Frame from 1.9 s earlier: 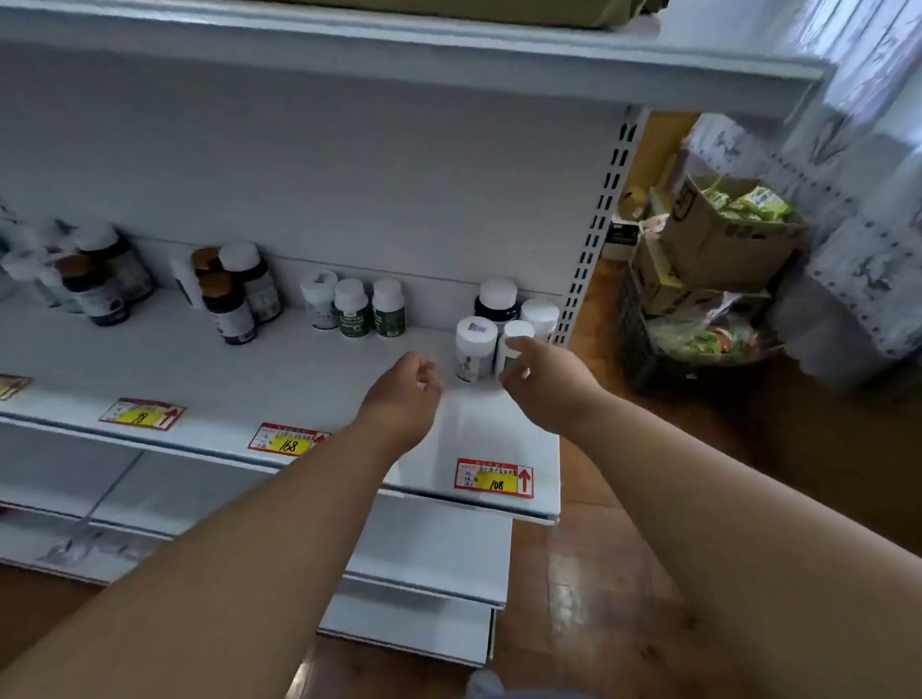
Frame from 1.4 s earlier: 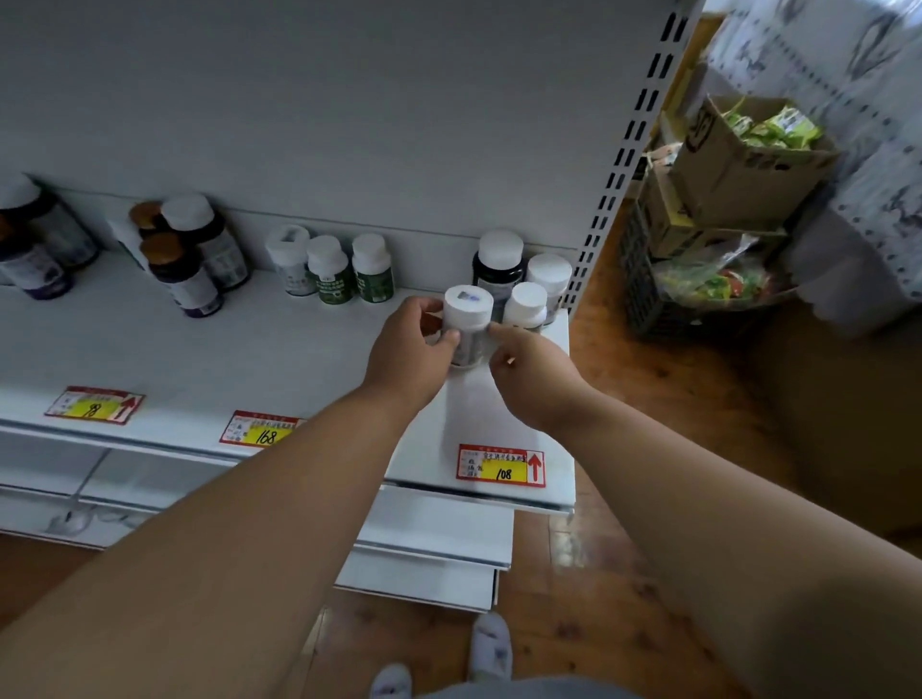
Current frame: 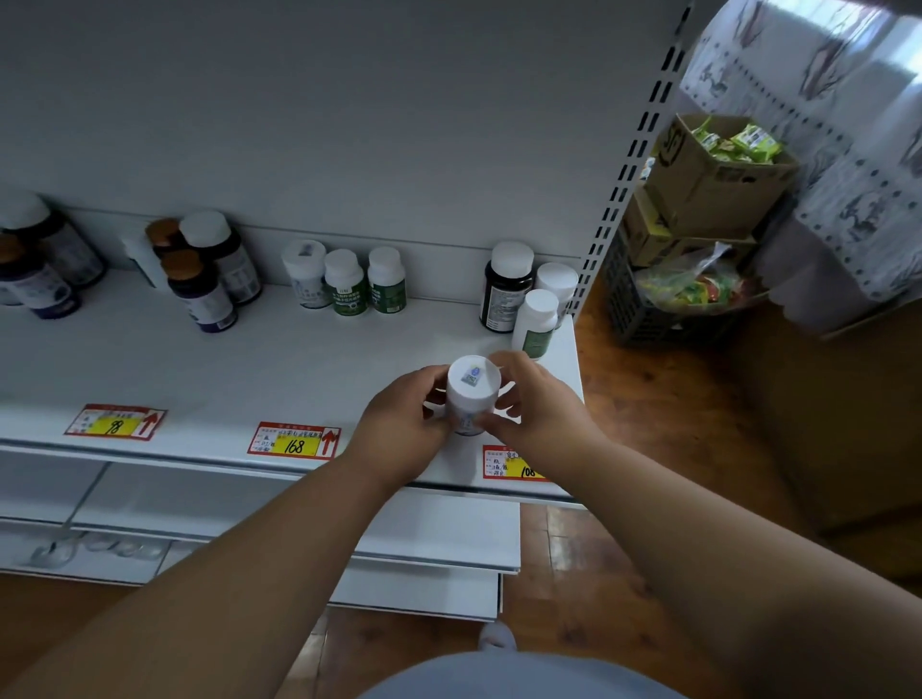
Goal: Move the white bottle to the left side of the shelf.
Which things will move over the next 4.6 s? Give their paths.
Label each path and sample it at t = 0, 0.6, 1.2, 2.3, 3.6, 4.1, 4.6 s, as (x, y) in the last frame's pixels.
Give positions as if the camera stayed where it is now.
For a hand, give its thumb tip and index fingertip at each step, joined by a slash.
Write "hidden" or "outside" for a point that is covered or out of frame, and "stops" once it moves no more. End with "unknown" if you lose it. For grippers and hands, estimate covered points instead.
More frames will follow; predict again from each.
small green-label bottle: (534, 324) (534, 324) (467, 300) (244, 369) stops
white bottle with pale label: (556, 288) (556, 288) (556, 288) (556, 288) (556, 288) (546, 296) (521, 297)
left hand: (458, 411)/(461, 368) (452, 363)/(464, 322) (476, 341)/(445, 287) (236, 410)/(235, 350) (415, 345)/(413, 292) (480, 326)/(481, 291) (480, 322)/(472, 282)
right hand: (477, 417)/(486, 363) (533, 328)/(542, 287) (461, 232)/(491, 262) (229, 367)/(236, 344) (449, 305)/(459, 291) (549, 305)/(553, 285) (535, 262)/(538, 277)

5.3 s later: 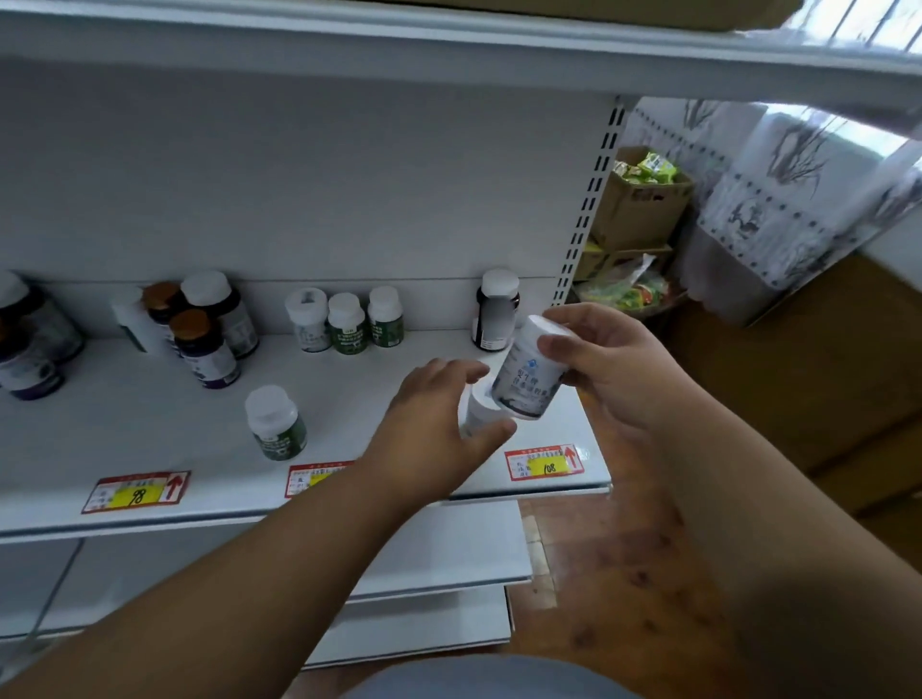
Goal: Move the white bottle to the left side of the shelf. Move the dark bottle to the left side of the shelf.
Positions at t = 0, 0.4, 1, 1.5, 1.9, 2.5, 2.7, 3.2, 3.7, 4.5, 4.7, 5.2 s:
white bottle with pale label: (532, 368) (537, 402) stops
large dark bottle with white cap and pink label: (496, 310) (496, 310) (496, 310) (485, 317) (433, 316) (273, 434) (143, 466) outside outside outside stops
left hand: (508, 420)/(488, 365) (487, 411)/(497, 383) (489, 411)/(499, 382) (461, 371)/(462, 339) (395, 344)/(372, 328) (263, 517)/(225, 433) (148, 546)/(113, 491) outside outside outside outside outside
right hand: (539, 338)/(540, 320) (528, 406)/(533, 362) (513, 344)/(522, 315) (478, 306)/(494, 277) (433, 258)/(453, 258) (172, 373)/(233, 356) (26, 438)/(75, 406) outside outside outside outside outside

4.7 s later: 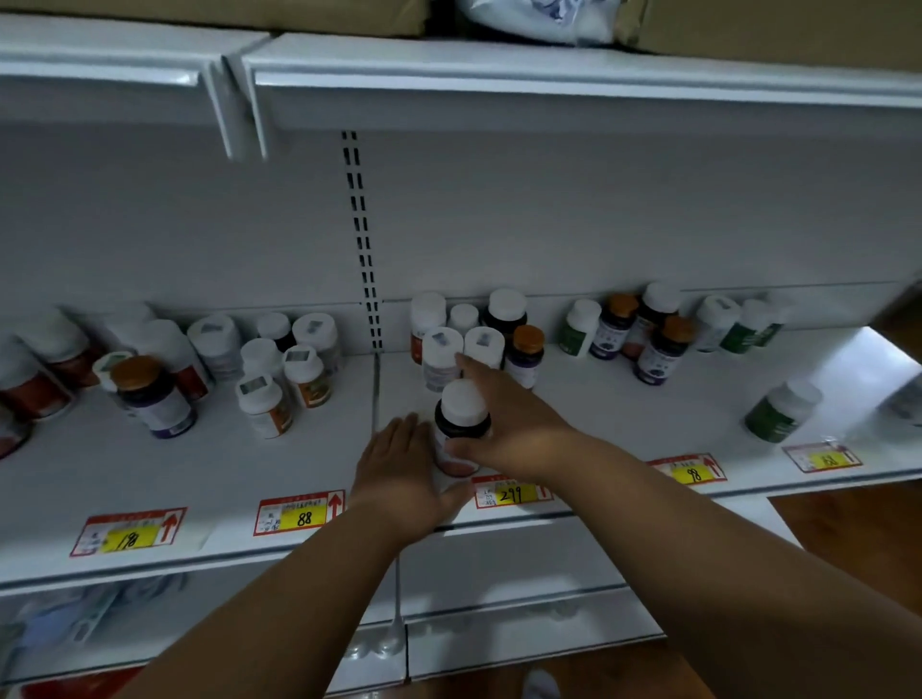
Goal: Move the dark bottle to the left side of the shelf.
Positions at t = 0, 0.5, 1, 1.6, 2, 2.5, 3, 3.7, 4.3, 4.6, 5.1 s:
small green-label bottle: (746, 326) (746, 326) (746, 326) (744, 329) (793, 363) (816, 407) stops
small green-label bottle: (771, 321) (771, 321) (771, 321) (771, 321) (771, 321) (771, 321) (775, 318) (784, 344) (834, 407) (835, 407) (848, 403)
left hand: (472, 475)/(432, 419) (594, 473)/(536, 432) (822, 407)/(776, 372) (833, 384)/(799, 353) (835, 418)/(779, 362) (804, 423)/(783, 369) (876, 386)/(810, 342) (861, 384)/(822, 347) (837, 397)/(825, 359) (832, 402)/(825, 360) (840, 365)/(802, 335)
right hand: (445, 440)/(455, 353) (623, 418)/(621, 360) (840, 366)/(840, 336) (764, 320)/(758, 304) (807, 359)/(807, 333) (834, 406)/(823, 378) (834, 331)/(821, 318) (845, 311)/(854, 310) (875, 398)/(874, 378) (867, 400)/(866, 377) (743, 326)/(725, 301)

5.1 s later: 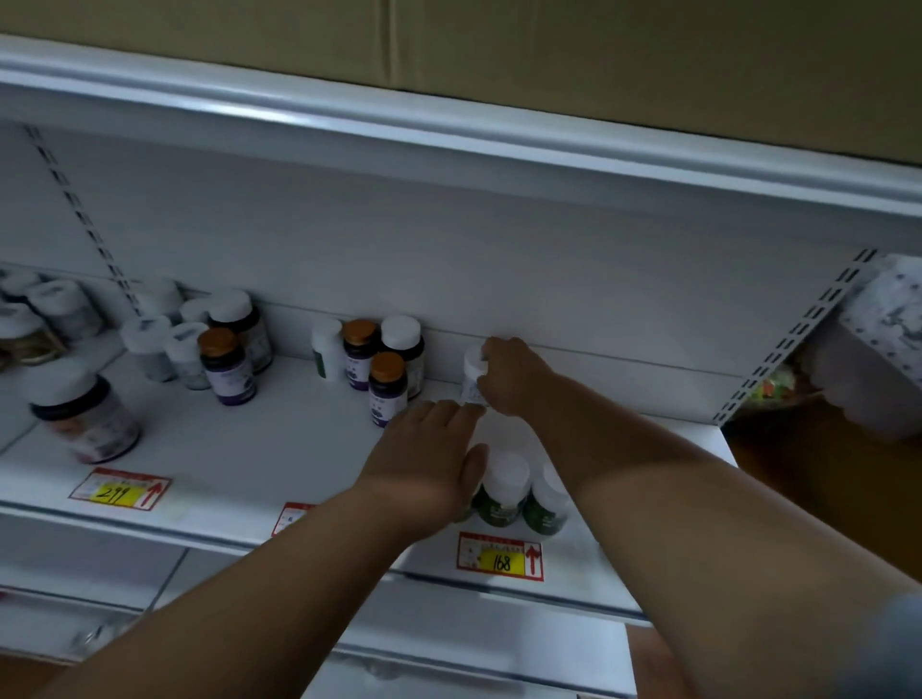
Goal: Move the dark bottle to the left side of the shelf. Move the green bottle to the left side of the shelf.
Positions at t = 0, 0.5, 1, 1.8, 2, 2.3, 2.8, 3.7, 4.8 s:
white bottle with pale label: (477, 375) (503, 381) (693, 487) (781, 532) (776, 535) (780, 534) (797, 527) stops
dark bottle with orange cap and purple label: (388, 389) (388, 389) (388, 389) (388, 389) (388, 389) (388, 389) (388, 389) (364, 400) (252, 445)
left hand: (484, 440)/(481, 398) (447, 411)/(431, 369) (668, 502)/(654, 445) (778, 540)/(744, 470) (773, 543)/(741, 473) (783, 547)/(754, 463) (591, 456)/(546, 417) (331, 402)/(327, 356) (252, 463)/(266, 391)
right hand: (483, 381)/(487, 352) (511, 347)/(520, 351) (711, 446)/(719, 439) (781, 547)/(792, 502) (780, 549)/(790, 503) (790, 533)/(792, 482) (612, 419)/(608, 391) (370, 354)/(377, 354) (255, 419)/(258, 401)

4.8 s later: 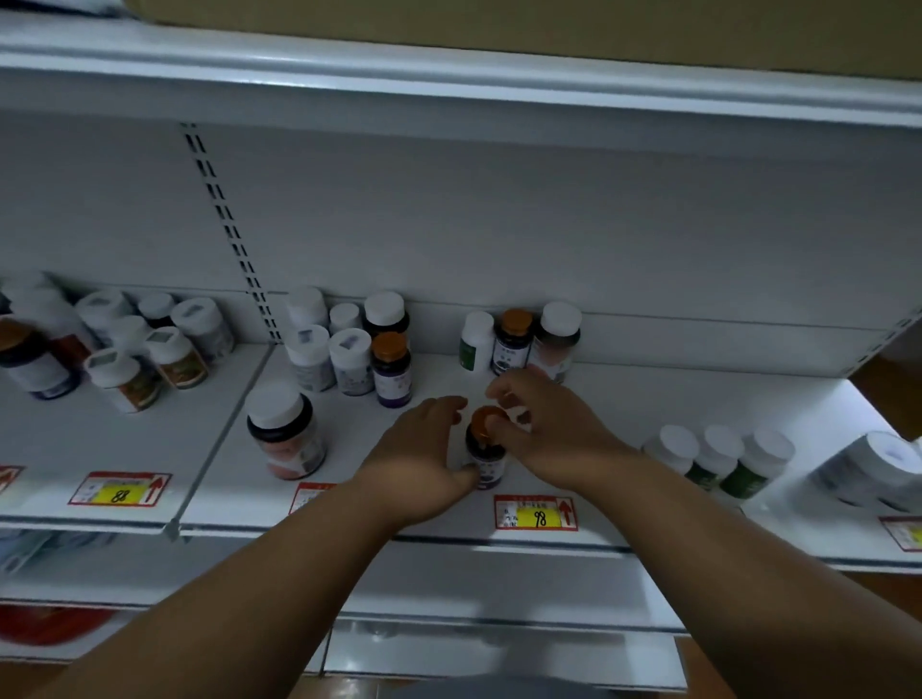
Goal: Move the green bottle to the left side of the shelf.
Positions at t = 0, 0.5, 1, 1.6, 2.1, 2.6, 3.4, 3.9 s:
dark bottle with orange cap and purple label: (511, 342) (506, 349) (524, 366) (528, 453) stops
large dark bottle with white cap and pink label: (555, 340) (555, 340) (555, 340) (555, 340) (552, 346) (546, 341) (359, 431) (349, 429)
left hand: (480, 463)/(465, 391) (518, 404)/(511, 350) (511, 452)/(508, 387) (502, 459)/(493, 427) (524, 466)/(507, 396) (502, 368)/(483, 345) (276, 453)/(290, 378) (262, 462)/(287, 397)
right hand: (487, 420)/(487, 402) (508, 342)/(510, 322) (535, 350)/(544, 343) (531, 451)/(529, 428) (549, 336)/(562, 312) (547, 321)/(567, 292) (330, 433)/(340, 386) (327, 428)/(329, 385)

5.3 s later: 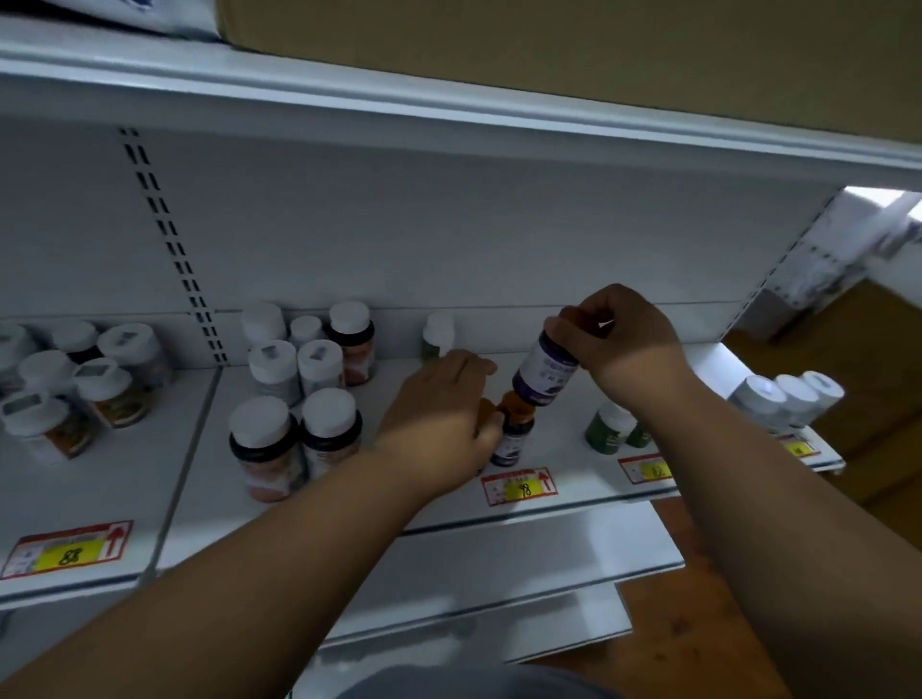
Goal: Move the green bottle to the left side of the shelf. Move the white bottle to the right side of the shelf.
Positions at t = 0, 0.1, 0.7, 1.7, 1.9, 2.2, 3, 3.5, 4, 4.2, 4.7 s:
dark bottle with orange cap and purple label: (552, 359) (566, 369) (550, 422) (546, 430) stops
small green-label bottle: (436, 337) (436, 337) (436, 337) (436, 337) (435, 348) (427, 350) (522, 363) (684, 446) (653, 344) (601, 364) (590, 387)
left hand: (493, 411)/(487, 364) (523, 426)/(509, 372) (523, 427)/(514, 381) (482, 397)/(455, 353) (448, 387)/(430, 341) (434, 379)/(421, 334) (501, 394)/(470, 366) (677, 433)/(652, 406) (657, 422)/(630, 388) (654, 441)/(637, 407) (657, 444)/(635, 404)
right hand: (547, 315)/(577, 320) (555, 333)/(579, 328) (538, 410)/(552, 394) (458, 334)/(457, 318) (440, 339)/(442, 331) (431, 339)/(434, 322) (527, 304)/(520, 321) (711, 399)/(705, 403) (668, 319)/(677, 312) (612, 348)/(614, 331) (603, 378)/(598, 366)

